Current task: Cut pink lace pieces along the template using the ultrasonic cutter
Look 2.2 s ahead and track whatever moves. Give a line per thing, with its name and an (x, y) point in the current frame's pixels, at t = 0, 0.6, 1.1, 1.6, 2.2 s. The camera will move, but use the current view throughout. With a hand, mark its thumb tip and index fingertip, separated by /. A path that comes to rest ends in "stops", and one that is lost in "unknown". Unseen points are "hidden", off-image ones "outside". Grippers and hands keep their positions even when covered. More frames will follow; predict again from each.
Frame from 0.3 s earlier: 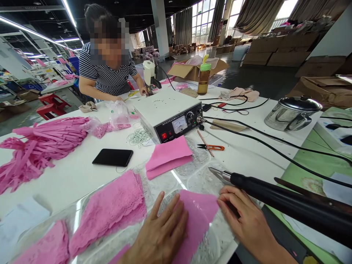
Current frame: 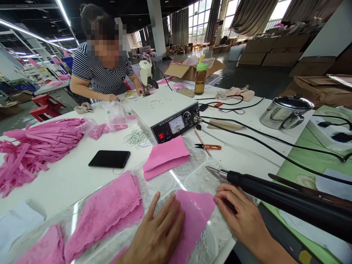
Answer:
left hand: (182, 228)/(186, 214) (179, 227)/(185, 213) (191, 226)/(202, 209) (190, 229)/(199, 210) (187, 228)/(196, 210)
right hand: (219, 197)/(219, 203) (228, 206)/(218, 202) (231, 207)/(217, 202) stops

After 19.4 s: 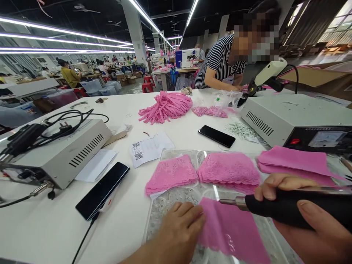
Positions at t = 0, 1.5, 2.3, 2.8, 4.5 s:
black ultrasonic cutter handpiece: (291, 208) (263, 192) (264, 197) (254, 195) hidden
left hand: (199, 225)/(206, 218) (206, 217)/(209, 211) (208, 228)/(207, 221) (205, 241)/(203, 225) (210, 249)/(203, 232)
right hand: (296, 196)/(285, 191) (256, 182)/(249, 179) (258, 185)/(254, 182) (249, 184)/(249, 181) unknown

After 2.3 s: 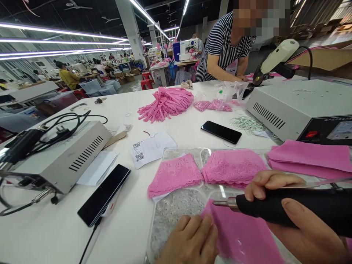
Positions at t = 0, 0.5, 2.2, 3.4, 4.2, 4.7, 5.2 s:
black ultrasonic cutter handpiece: (286, 208) (271, 203) hidden (243, 232) (251, 231) (256, 231) outside
left hand: (217, 236)/(215, 228) (214, 251)/(211, 231) (220, 259)/(211, 239) outside/(198, 250) outside/(199, 247) outside/(198, 248) (231, 253)/(229, 243)
right hand: (277, 193)/(271, 189) (265, 190)/(264, 186) unknown

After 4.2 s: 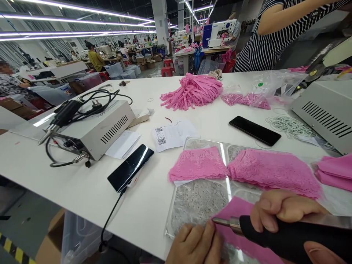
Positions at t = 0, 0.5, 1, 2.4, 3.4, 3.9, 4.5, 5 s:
black ultrasonic cutter handpiece: (305, 236) (312, 238) outside hidden hidden hidden outside outside
left hand: (228, 263)/(220, 234) (229, 260)/(219, 235) (258, 250)/(255, 240) (312, 250)/(301, 238) (313, 251)/(304, 234) outside/(316, 242) (250, 222)/(249, 210) (249, 224)/(248, 211)

